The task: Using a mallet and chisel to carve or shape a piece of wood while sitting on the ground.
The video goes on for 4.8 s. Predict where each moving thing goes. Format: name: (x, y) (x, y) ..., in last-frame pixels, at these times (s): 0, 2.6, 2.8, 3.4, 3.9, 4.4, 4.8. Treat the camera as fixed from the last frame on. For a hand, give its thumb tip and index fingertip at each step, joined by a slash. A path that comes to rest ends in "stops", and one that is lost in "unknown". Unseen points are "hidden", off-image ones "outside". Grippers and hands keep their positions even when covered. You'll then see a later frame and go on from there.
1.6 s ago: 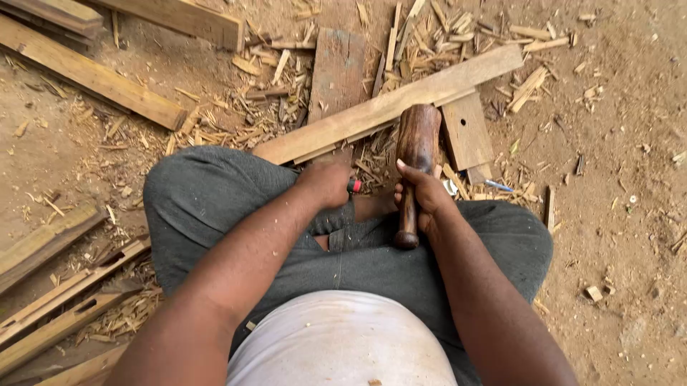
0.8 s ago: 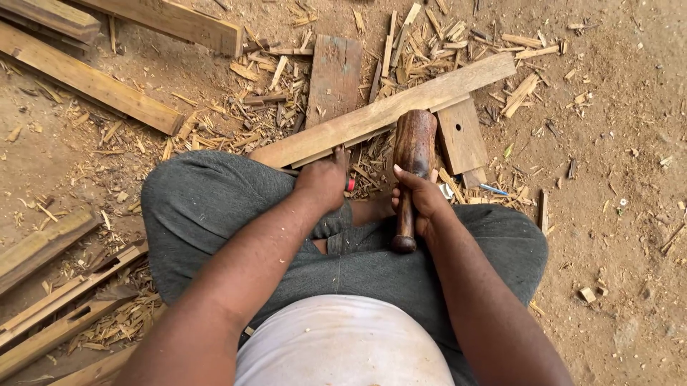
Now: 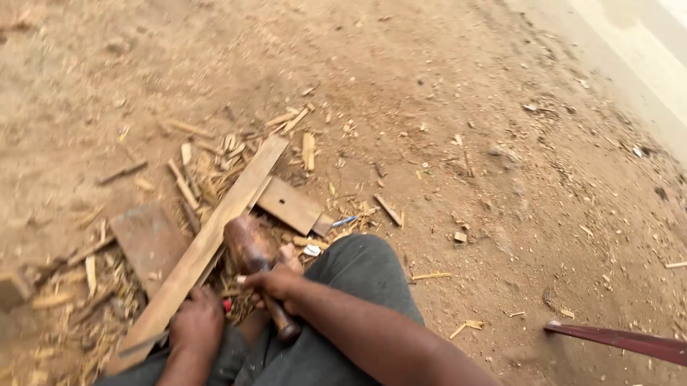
dark wooden mallet: (259, 268) (424, 253) (412, 263) (389, 252) (391, 256) (396, 248) (395, 246)
chisel with red and black handle: (206, 314) hidden (16, 360) (146, 315) (168, 288) (193, 288) (192, 288)
long light wooden plank with slot: (204, 249) (204, 249) (204, 249) (222, 227) (211, 240) (203, 245) (203, 245)
right hand: (242, 279)/(247, 279) (420, 272)/(422, 272) (405, 284)/(410, 270) (380, 276)/(384, 263) (384, 279)/(386, 269) (390, 271)/(392, 264) (388, 269)/(391, 261)

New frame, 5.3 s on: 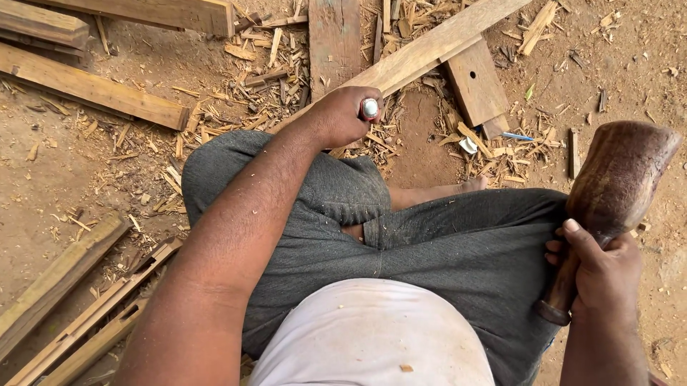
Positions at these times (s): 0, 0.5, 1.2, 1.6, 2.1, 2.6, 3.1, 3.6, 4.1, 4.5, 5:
dark wooden mallet: (605, 206) (610, 210) (612, 208) (478, 147) (408, 140) (457, 148) (458, 149) (455, 139) stops
chisel with red and black handle: (368, 112) (366, 109) (367, 105) (374, 102) (359, 90) (343, 79) (308, 107) (344, 69) (340, 92) (342, 100) (341, 102)
long light wooden plank with slot: (399, 69) (399, 69) (399, 69) (399, 69) (399, 69) (399, 69) (395, 75) (413, 56) stops
left hand: (365, 133)/(377, 120) (367, 130)/(375, 118) (367, 128)/(376, 116) (369, 124)/(381, 113) (360, 128)/(372, 118) (353, 84)/(345, 59) (328, 115)/(327, 84) (361, 81)/(343, 56) (359, 106)/(359, 87) (357, 119)/(360, 103) (351, 121)/(358, 107)
right hand: (570, 225)/(577, 220) (573, 228)/(584, 225) (572, 229)/(587, 224) (441, 185)/(463, 159) (413, 178)/(431, 145) (437, 164)/(443, 170) (445, 151)/(440, 161) (443, 144)/(437, 154) stops

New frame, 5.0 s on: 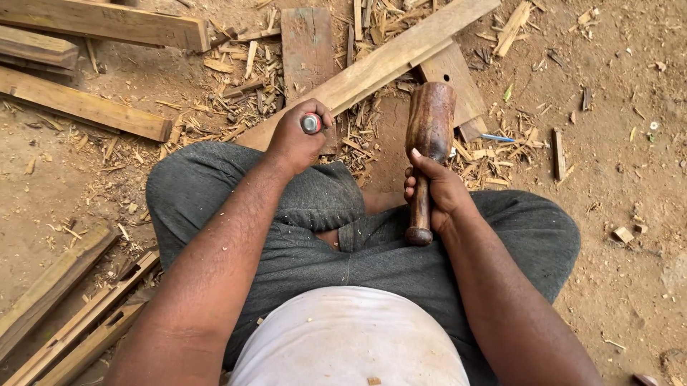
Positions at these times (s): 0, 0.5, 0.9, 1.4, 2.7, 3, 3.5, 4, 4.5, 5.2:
dark wooden mallet: (427, 150) (418, 130) (355, 115) (398, 131) (436, 148) (438, 147) (435, 149) (433, 155) stops
chisel with red and black handle: (311, 123) (314, 129) (320, 128) (328, 126) (301, 114) (302, 89) (315, 128) (292, 135) (299, 128) (298, 129)
long light wooden plank with slot: (368, 74) (368, 74) (368, 74) (368, 74) (383, 70) (392, 54) (390, 66) (373, 75) stops
left hand: (324, 140)/(328, 127) (329, 140)/(328, 130) (326, 134)/(326, 118) (338, 135)/(342, 125) (313, 133)/(304, 120) (321, 109)/(301, 95) (331, 147)/(312, 126) (307, 142)/(302, 128) (311, 140)/(311, 127) (308, 145)/(311, 131)
right hand: (415, 154)/(412, 164) (391, 176)/(420, 141) (376, 160)/(393, 93) (374, 170)/(405, 114) (420, 155)/(419, 166) (420, 154)/(420, 166) (417, 159)/(420, 169) (419, 163)/(420, 171) (418, 165)/(422, 176) (420, 167)/(424, 177)

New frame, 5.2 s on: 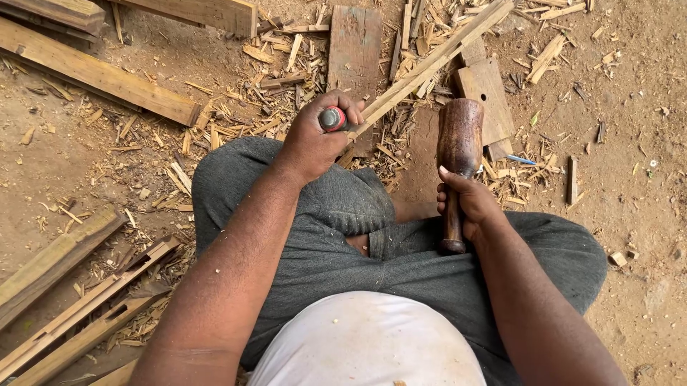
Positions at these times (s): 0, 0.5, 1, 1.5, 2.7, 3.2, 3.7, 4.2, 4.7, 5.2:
dark wooden mallet: (458, 163) (459, 162) (460, 160) (504, 153) (433, 143) (444, 130) (428, 136) (425, 137) (471, 168) (464, 160)
chisel with red and black handle: (337, 120) (338, 118) (340, 119) (349, 126) hidden hidden hidden hidden (386, 117) (323, 135)
long light wooden plank with slot: (415, 78) (415, 78) (415, 78) (415, 78) (415, 78) (415, 78) (415, 78) (415, 78) (454, 68) (436, 93)
left hand: (343, 138)/(352, 125) (343, 137)/(354, 124) (345, 137)/(355, 122) (355, 141)/(365, 128) (368, 132)/(379, 119) (373, 128)/(383, 116) (369, 133)/(381, 119) (372, 130)/(386, 116) (395, 122)/(405, 98) (342, 159)/(330, 149)
right hand: (442, 171)/(444, 182) (443, 171)/(445, 182) (444, 170)/(446, 179) (457, 194)/(468, 184) (432, 194)/(480, 131) (437, 178)/(483, 123) (441, 182)/(483, 122) (435, 184)/(465, 128) (461, 161)/(450, 169) (452, 160)/(447, 167)

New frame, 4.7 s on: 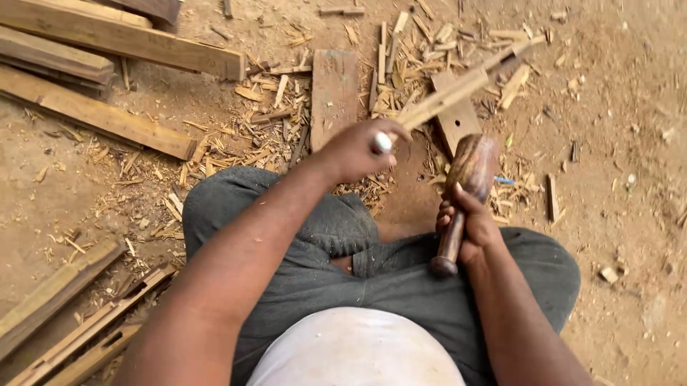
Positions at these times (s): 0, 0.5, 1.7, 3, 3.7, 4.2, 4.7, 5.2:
dark wooden mallet: (467, 191) (460, 183) (455, 185) (457, 181) (466, 167) (439, 164) (427, 170) (453, 169)
chisel with red and black handle: (381, 145) (325, 162) (322, 137) (356, 141) (360, 151) (364, 150) (367, 150) (370, 150)
long light wooden plank with slot: (442, 100) (432, 121) (405, 129) (411, 133) stops
left hand: (390, 149)/(399, 127) (343, 184)/(332, 175) (347, 161)/(347, 121) (368, 157)/(370, 145) (368, 163)/(372, 153) (380, 161)/(383, 137) (377, 162)/(381, 147) (387, 162)/(382, 150)
right hand: (457, 185)/(448, 192) (449, 184)/(444, 191) (442, 185)/(438, 195) (443, 183)/(441, 191) (439, 193)/(448, 187) (436, 216)/(470, 160) (429, 216)/(457, 170) (428, 217)/(456, 180)

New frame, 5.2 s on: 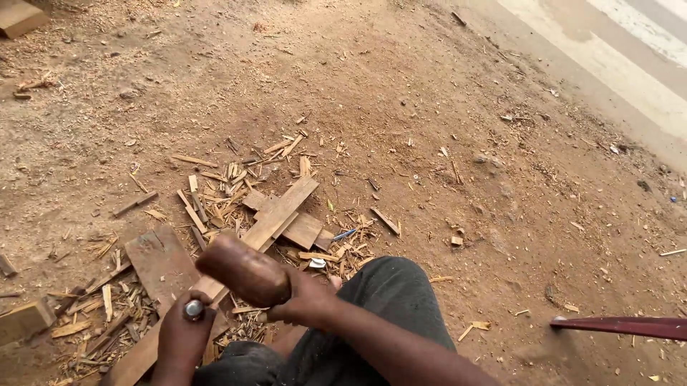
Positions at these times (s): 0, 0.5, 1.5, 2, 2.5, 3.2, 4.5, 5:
dark wooden mallet: (255, 277) (281, 297) (266, 301) (264, 298) (252, 267) (259, 294) (256, 293) (249, 291)
chisel with red and black handle: (194, 311) (179, 308) (129, 332) (159, 330) (154, 331) (190, 294) outside (75, 359)
long light wooden plank with slot: (215, 283) (215, 283) (215, 283) (215, 283) (215, 283) (185, 289) (168, 265) (159, 255)
left hand: (216, 308)/(206, 302) (204, 304)/(205, 295) (147, 330)/(130, 317) (178, 329)/(173, 320) (174, 329)/(168, 321) (201, 306)/(196, 292) (130, 376)/(103, 379) (108, 358)/(89, 372)
right hand: (265, 326)/(267, 281) (269, 314)/(280, 318) (254, 319)/(264, 321) (250, 316)/(261, 316) (240, 315)/(256, 274) (248, 314)/(256, 315) (245, 300)/(252, 308) (240, 300)/(245, 308)

